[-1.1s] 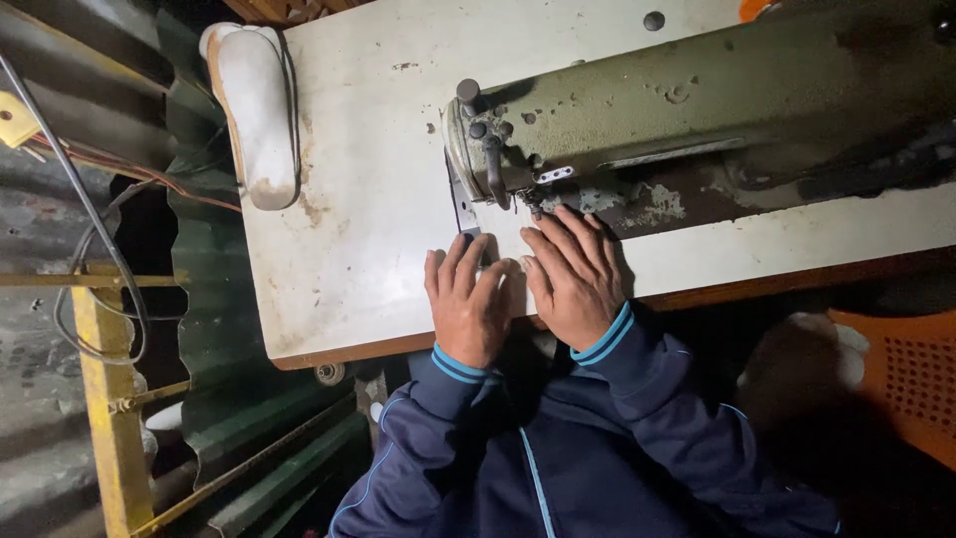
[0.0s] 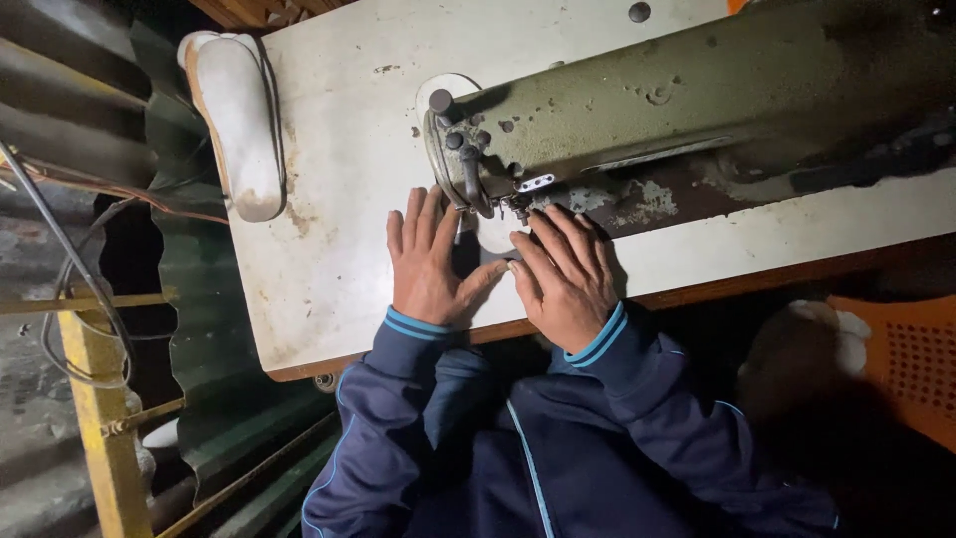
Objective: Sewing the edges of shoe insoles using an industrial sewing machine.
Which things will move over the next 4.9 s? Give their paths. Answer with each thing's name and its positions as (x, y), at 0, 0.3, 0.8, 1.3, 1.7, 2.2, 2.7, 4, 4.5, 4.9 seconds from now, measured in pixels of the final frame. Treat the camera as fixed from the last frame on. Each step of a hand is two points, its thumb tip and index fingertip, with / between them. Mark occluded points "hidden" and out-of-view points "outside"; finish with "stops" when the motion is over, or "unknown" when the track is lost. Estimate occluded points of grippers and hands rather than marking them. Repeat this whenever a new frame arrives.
white shoe insole: (472, 164) (470, 157) (456, 149) (435, 150) (413, 155) (391, 159) (359, 176) (243, 115) stops
left hand: (509, 269)/(460, 201) (506, 270)/(467, 189) (494, 254)/(463, 185) (452, 214)/(452, 178) (449, 207)/(442, 176) (426, 196)/(423, 172) (403, 209)/(366, 207) (270, 158)/(239, 133) unknown
right hand: (511, 261)/(513, 236) (510, 261)/(514, 235) (511, 260)/(515, 235) (525, 270)/(519, 247) (652, 357)/(641, 337) (600, 352)/(617, 309) (600, 351)/(623, 320) (663, 361)/(669, 339) (747, 398)/(763, 385) (772, 395)/(808, 397)

